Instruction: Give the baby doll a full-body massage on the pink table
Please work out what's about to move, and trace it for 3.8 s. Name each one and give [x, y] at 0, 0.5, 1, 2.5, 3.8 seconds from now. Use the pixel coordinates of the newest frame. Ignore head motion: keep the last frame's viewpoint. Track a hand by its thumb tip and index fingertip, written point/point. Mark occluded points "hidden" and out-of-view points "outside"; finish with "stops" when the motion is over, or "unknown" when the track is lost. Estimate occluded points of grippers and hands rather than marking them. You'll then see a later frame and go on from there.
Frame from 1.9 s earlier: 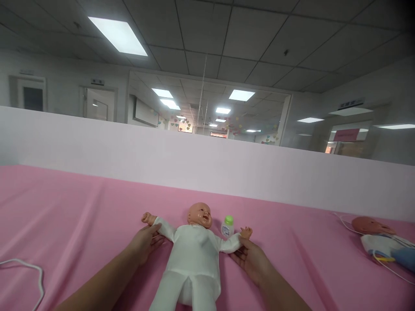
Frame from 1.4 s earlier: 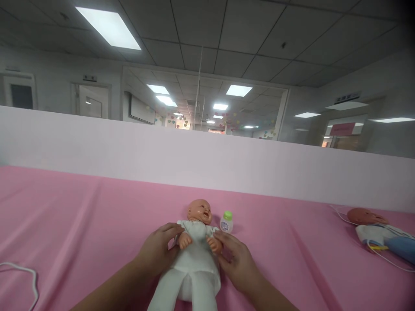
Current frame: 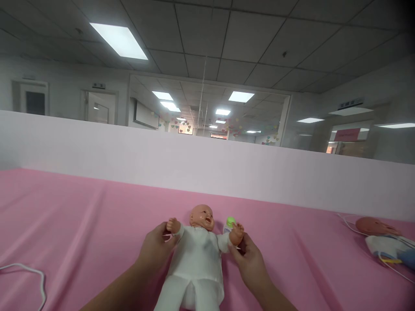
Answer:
left hand: [177, 233]/[177, 231] [179, 251]/[191, 246] [169, 228]/[165, 229] [166, 224]/[164, 227] [139, 275]/[134, 268]
right hand: [229, 243]/[230, 231] [222, 268]/[208, 251] [235, 242]/[235, 237] [242, 240]/[242, 236] [242, 245]/[243, 239]

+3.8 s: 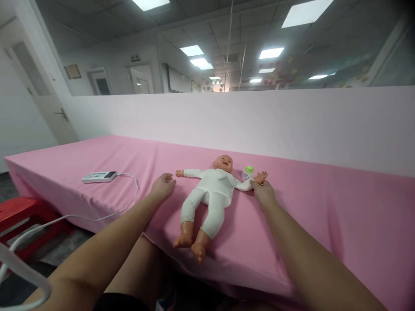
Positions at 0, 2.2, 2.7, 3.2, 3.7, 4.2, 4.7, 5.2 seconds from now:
left hand: [175, 182]/[173, 180] [178, 237]/[179, 209] [178, 231]/[194, 214] [192, 239]/[200, 211] [178, 180]/[176, 175] [210, 166]/[208, 168] [206, 160]/[202, 157] [209, 164]/[210, 160]

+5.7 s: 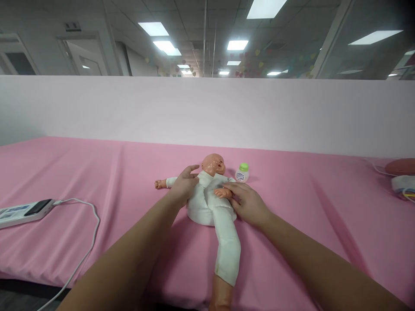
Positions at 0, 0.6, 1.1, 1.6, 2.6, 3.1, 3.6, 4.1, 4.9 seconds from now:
left hand: [202, 180]/[200, 167] [197, 181]/[193, 171] [150, 207]/[140, 220] [190, 197]/[186, 188] [163, 275]/[155, 245] [195, 212]/[190, 190] [193, 231]/[185, 203] [161, 271]/[162, 238] unknown
right hand: [233, 197]/[221, 188] [233, 195]/[223, 187] [233, 191]/[226, 186] [234, 194]/[224, 184] [253, 180]/[262, 173] [224, 196]/[218, 187] [231, 190]/[227, 180] [257, 181]/[267, 175] [240, 185]/[239, 173]

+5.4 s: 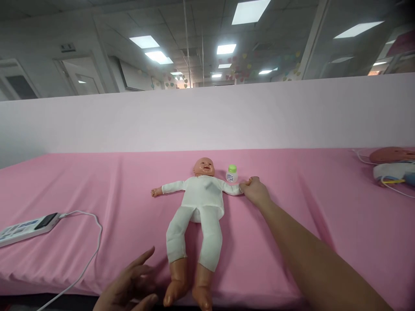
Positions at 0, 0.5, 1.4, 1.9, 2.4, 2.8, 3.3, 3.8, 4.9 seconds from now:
right hand: [244, 185]/[250, 179] [226, 188]/[228, 171] [214, 195]/[212, 189] [244, 180]/[246, 184] [219, 191]/[215, 180] [213, 200]/[207, 190] [240, 183]/[245, 180] [217, 196]/[213, 184] [244, 181]/[250, 175]

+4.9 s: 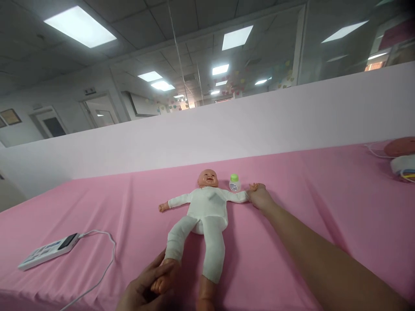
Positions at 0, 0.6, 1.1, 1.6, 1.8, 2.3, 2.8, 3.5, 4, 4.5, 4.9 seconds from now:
baby doll in white outfit: [206, 213] [207, 212] [205, 212] [193, 218] [193, 218] [205, 211] [203, 213] [212, 213] [216, 213] [204, 215] [197, 223]
left hand: [175, 289]/[174, 262] [199, 223]/[200, 223] [170, 295]/[176, 261] [141, 283]/[148, 284] [152, 222]/[157, 219] [165, 193]/[167, 191] [172, 206]/[167, 205] [200, 204]/[207, 195] [204, 209]/[209, 206] [173, 190]/[177, 188] [177, 191]/[179, 186]
right hand: [248, 188]/[254, 181] [218, 210]/[207, 204] [241, 184]/[245, 176] [259, 193]/[269, 193] [255, 220]/[258, 213] outside/[239, 282] outside/[228, 281] [209, 297]/[212, 269] [198, 212]/[207, 197] [205, 294]/[208, 269] outside/[206, 302]

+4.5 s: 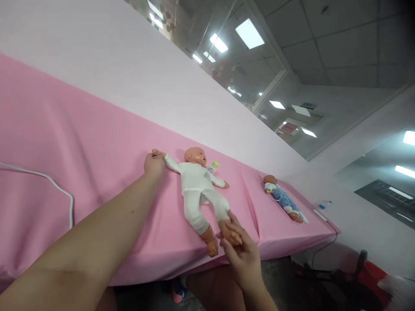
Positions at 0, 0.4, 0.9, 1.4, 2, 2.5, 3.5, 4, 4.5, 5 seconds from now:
left hand: [164, 153]/[164, 152] [180, 157]/[179, 153] [195, 181]/[201, 175] [177, 155]/[173, 160] [195, 172]/[193, 167] [197, 177]/[196, 172] [194, 171]/[189, 170] [195, 176]/[192, 173] [166, 155]/[163, 159] [193, 174]/[192, 169]
right hand: [224, 239]/[225, 224] [224, 258]/[226, 242] [212, 200]/[213, 191] [221, 241]/[224, 235] [223, 224]/[227, 221] [216, 192]/[216, 192] [221, 220]/[221, 216] [219, 193]/[218, 192] [214, 246]/[212, 243] [224, 199]/[223, 199]

